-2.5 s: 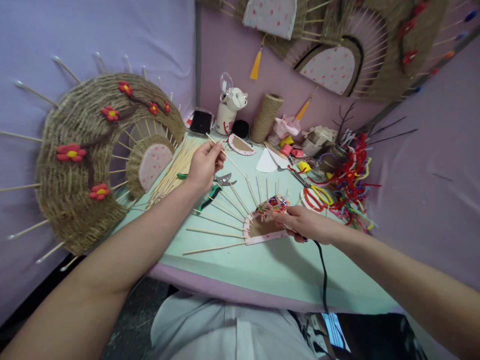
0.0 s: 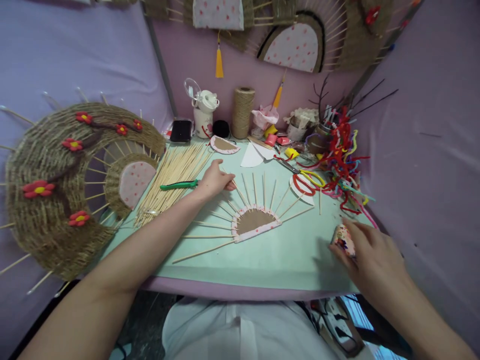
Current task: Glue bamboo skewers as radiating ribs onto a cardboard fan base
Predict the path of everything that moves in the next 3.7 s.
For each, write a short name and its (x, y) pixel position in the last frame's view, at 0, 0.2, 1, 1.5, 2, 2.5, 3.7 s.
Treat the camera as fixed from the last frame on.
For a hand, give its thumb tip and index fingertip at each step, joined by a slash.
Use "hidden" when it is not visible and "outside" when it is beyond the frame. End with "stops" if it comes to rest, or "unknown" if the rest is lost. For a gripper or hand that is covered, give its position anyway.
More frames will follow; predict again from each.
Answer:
floral-patterned glue gun: (347, 243) (358, 255) stops
bamboo skewer: (239, 194) (239, 196) (234, 200) (233, 198) (232, 197) (235, 198) (225, 198)
bamboo skewer: (320, 201) (320, 201) (320, 201) (320, 201) (320, 201) (320, 201) (347, 190)
left hand: (235, 176)/(228, 165) (235, 181)/(229, 170) (230, 184)/(224, 174) (229, 186)/(224, 177) (230, 187)/(226, 183) (230, 186)/(226, 188) (219, 167)/(212, 161)
right hand: (325, 240)/(330, 216) (286, 235)/(284, 212) (260, 238)/(255, 225) (265, 239)/(260, 225) (271, 239)/(266, 225) (283, 237)/(277, 222) (344, 201)/(343, 204)

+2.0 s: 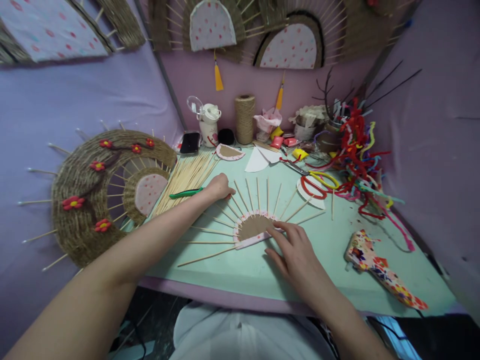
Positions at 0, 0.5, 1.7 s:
bamboo skewer: (235, 203) (237, 204) (226, 205)
bamboo skewer: (332, 205) (332, 205) (362, 192)
left hand: (234, 193)/(231, 188) (234, 192)/(230, 194) (218, 175)/(213, 170)
right hand: (271, 246)/(265, 231) (283, 245)/(277, 229) (360, 205)/(360, 208)

